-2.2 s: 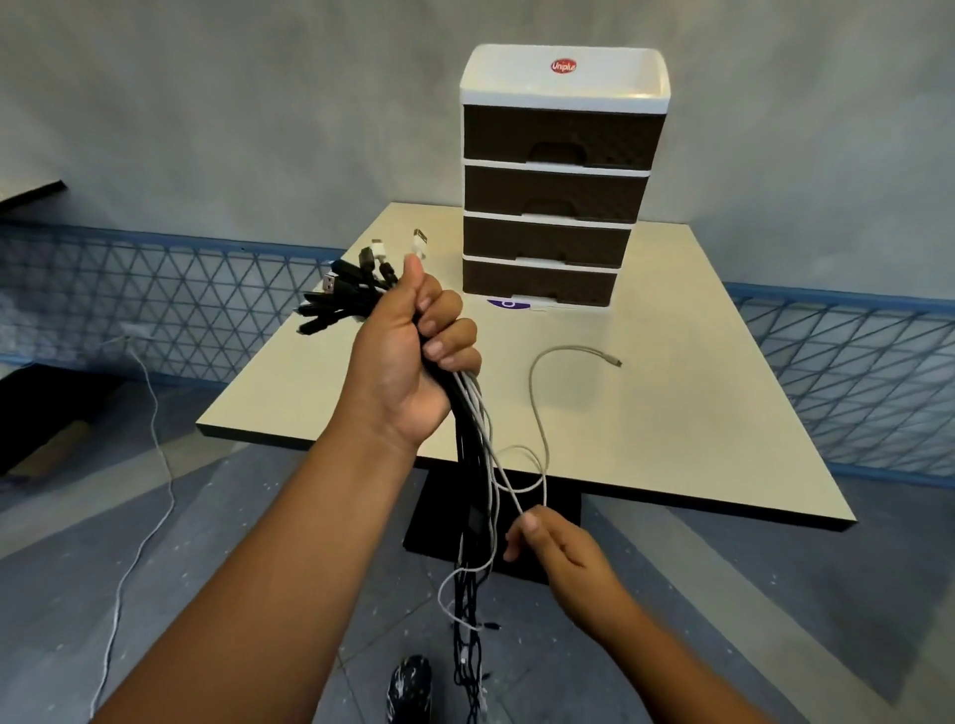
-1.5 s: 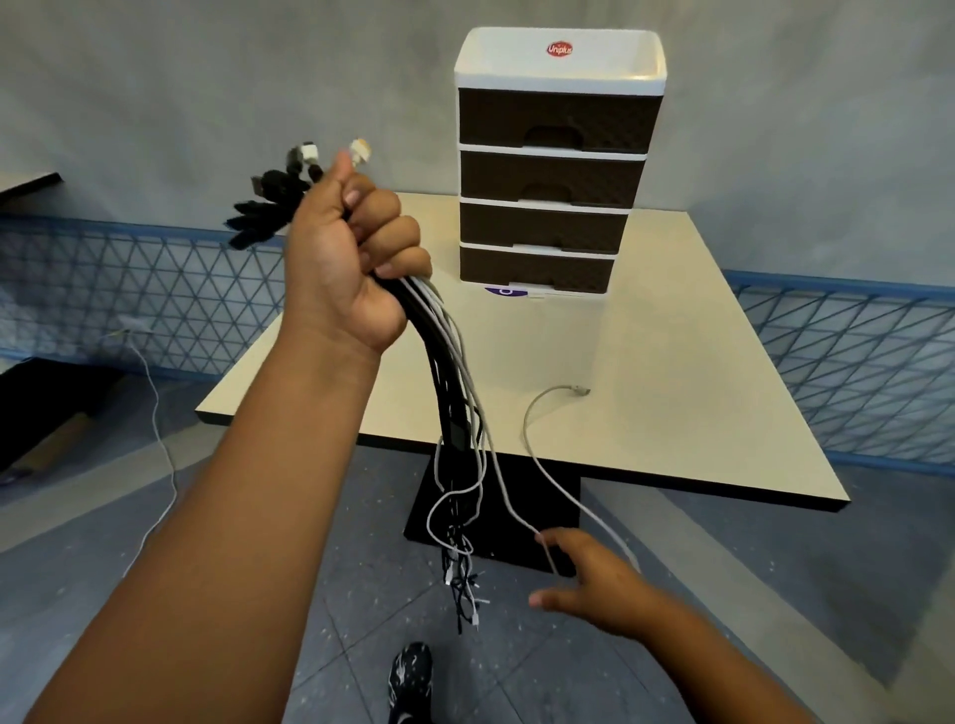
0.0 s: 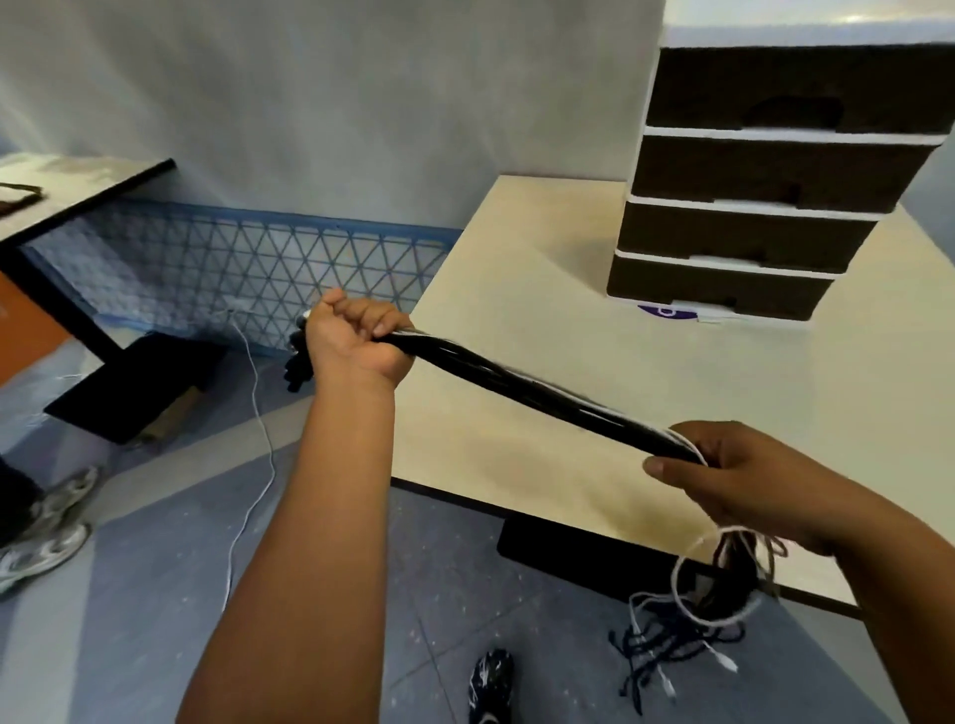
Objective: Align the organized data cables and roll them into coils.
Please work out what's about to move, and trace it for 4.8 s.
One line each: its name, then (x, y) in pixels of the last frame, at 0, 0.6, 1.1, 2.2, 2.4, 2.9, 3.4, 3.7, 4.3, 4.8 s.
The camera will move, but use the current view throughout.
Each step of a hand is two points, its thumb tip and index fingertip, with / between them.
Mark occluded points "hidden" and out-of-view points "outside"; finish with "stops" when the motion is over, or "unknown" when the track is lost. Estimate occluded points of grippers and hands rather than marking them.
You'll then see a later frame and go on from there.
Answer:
bundle of black and white data cables: (597, 417) (520, 361) (499, 372) (569, 382) (578, 392) (577, 398) (580, 407) (572, 403) (563, 395) (556, 387)
left hand: (353, 290)/(341, 317) (357, 309)/(357, 319) (363, 341)/(390, 356) (539, 379)/(536, 367) (540, 379)/(535, 372) (537, 375)/(540, 369) (542, 373)/(536, 369) (540, 372)/(539, 364) (537, 370)/(536, 362) (528, 370)/(533, 363)
right hand: (644, 466)/(683, 487) (569, 380)/(582, 397) (546, 377)/(569, 398) (588, 412)/(596, 409) (618, 446)/(614, 433) (650, 503)/(648, 497) (674, 562)/(682, 570) (657, 606)/(669, 619) (623, 636)/(656, 657) (606, 661)/(635, 655)

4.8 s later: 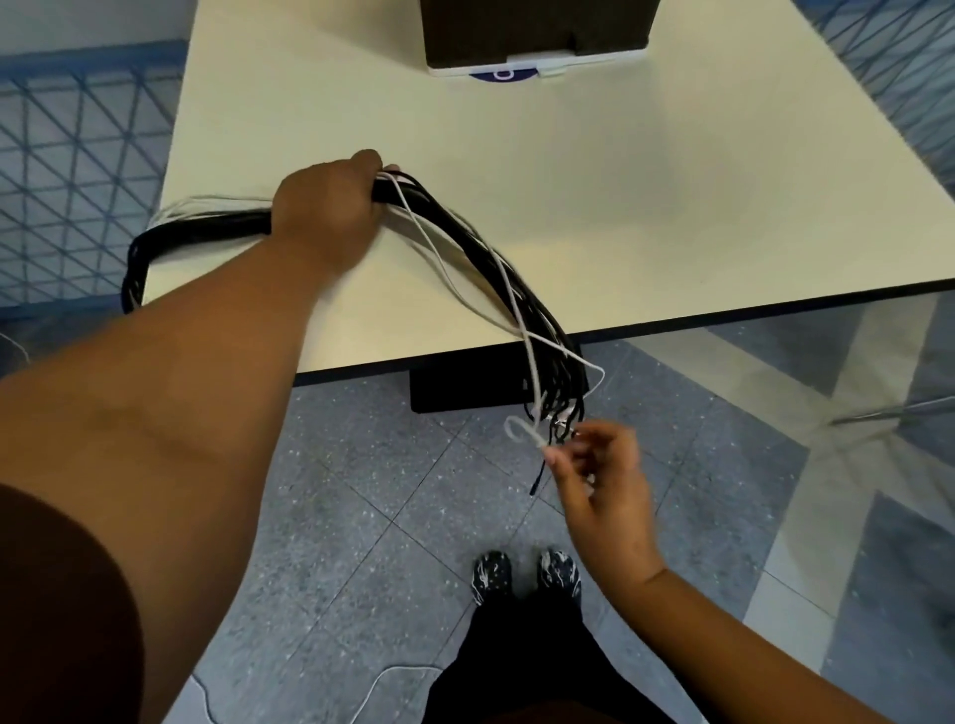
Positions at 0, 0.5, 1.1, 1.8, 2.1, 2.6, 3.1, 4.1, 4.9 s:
bundle of black and white data cables: (406, 194) (407, 195) (403, 195) (399, 202) (409, 200) (456, 177) (468, 196) (484, 185) (600, 150)
left hand: (365, 190)/(367, 180) (368, 190)/(367, 179) (367, 191)/(366, 182) (368, 194)/(370, 185) (363, 201)/(369, 188) (365, 194)/(365, 197) (373, 229)/(364, 216) (628, 186)/(636, 168) (633, 159)/(633, 146)
right hand: (547, 451)/(570, 434) (563, 475)/(560, 471) (462, 407)/(465, 369) (540, 459)/(553, 463) (667, 392)/(670, 386) (780, 136)/(800, 142) (697, 164)/(726, 164) (704, 161)/(731, 161) (887, 172)/(836, 152)

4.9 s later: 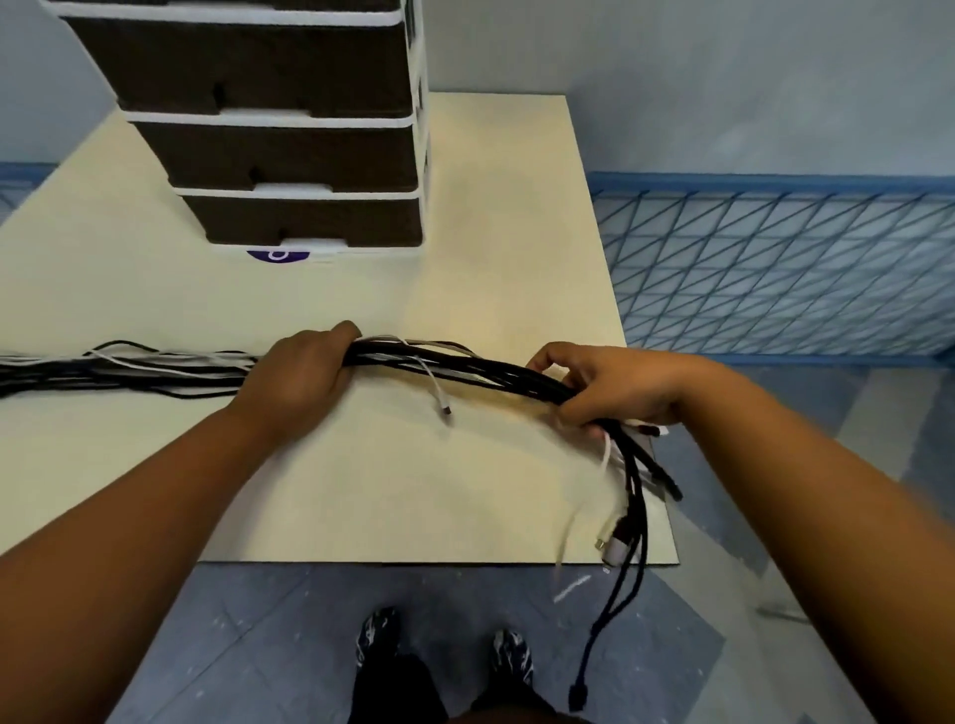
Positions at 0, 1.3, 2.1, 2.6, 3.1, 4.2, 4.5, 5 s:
right hand: (566, 424)/(529, 390) (638, 353)/(622, 296) (598, 328)/(610, 320) (646, 336)/(646, 317) (665, 320)/(643, 277) (611, 319)/(627, 316) (601, 294)/(593, 279) (607, 296)/(606, 302)

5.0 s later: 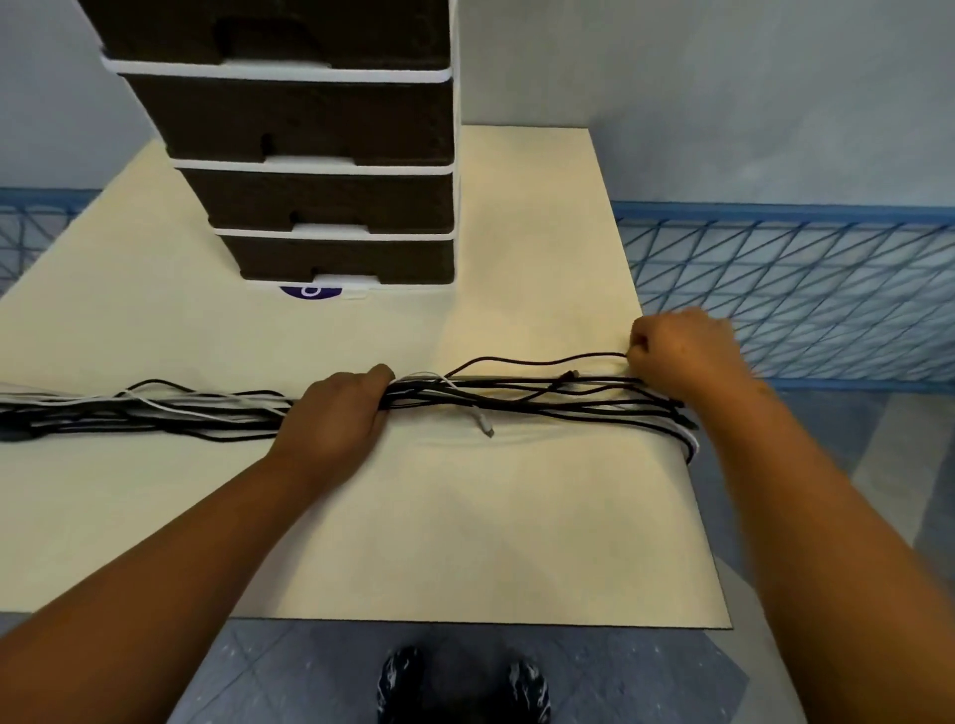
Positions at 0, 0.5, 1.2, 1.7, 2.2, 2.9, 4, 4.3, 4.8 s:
bundle of black and white data cables: (261, 415) (258, 413) (272, 413) (257, 406) (297, 402) stops
left hand: (377, 403)/(377, 392) (383, 401)/(378, 391) (376, 398)/(376, 382) (367, 420)/(353, 370) (271, 408)/(272, 398) (263, 413)/(267, 407) stops
right hand: (643, 339)/(640, 344) (425, 402)/(427, 392) (452, 406)/(432, 343) (431, 397)/(436, 399) (430, 411)/(427, 386) (420, 401)/(460, 410) (425, 410)/(431, 396) (480, 407)/(485, 384) (332, 425)/(313, 373)

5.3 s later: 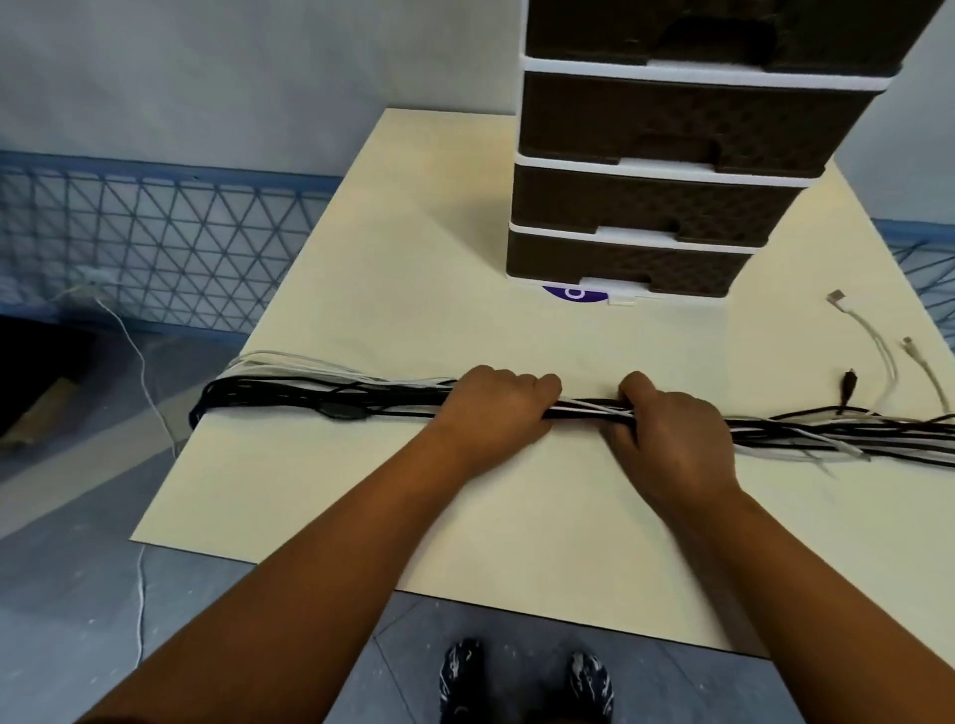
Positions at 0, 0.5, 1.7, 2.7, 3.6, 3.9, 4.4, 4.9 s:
bundle of black and white data cables: (575, 408) (544, 407) (575, 409) (583, 422) (461, 414) (453, 463) outside outside
left hand: (524, 432)/(517, 409) (464, 395)/(448, 387) (468, 389)/(457, 380) (456, 401)/(449, 386) (296, 382)/(267, 389) (267, 432)/(238, 441) (311, 694)/outside outside
right hand: (611, 422)/(635, 415) (604, 441)/(605, 400) (478, 430)/(473, 381) (463, 405)/(480, 396) (462, 432)/(479, 439) (442, 482)/(466, 492) outside outside

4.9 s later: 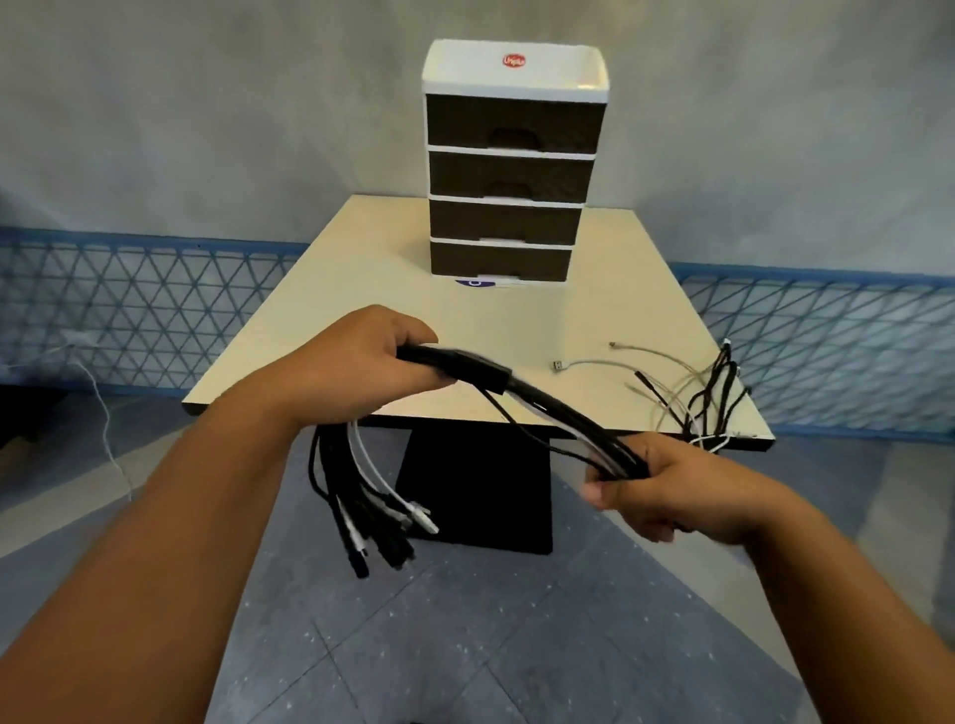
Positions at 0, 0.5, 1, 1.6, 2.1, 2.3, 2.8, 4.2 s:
bundle of black and white data cables: (575, 424) (540, 278) (464, 210) outside (557, 8) (510, 50) (451, 161) (479, 143)
left hand: (458, 372)/(428, 390) (501, 269)/(489, 283) (409, 245)/(398, 246) (433, 182)/(416, 222) outside outside outside outside
right hand: (582, 498)/(605, 506) (515, 315)/(529, 258) (470, 215)/(507, 275) outside (533, 117)/(555, 169) (465, 247)/(480, 265) (483, 278)/(500, 303) (491, 63)/outside

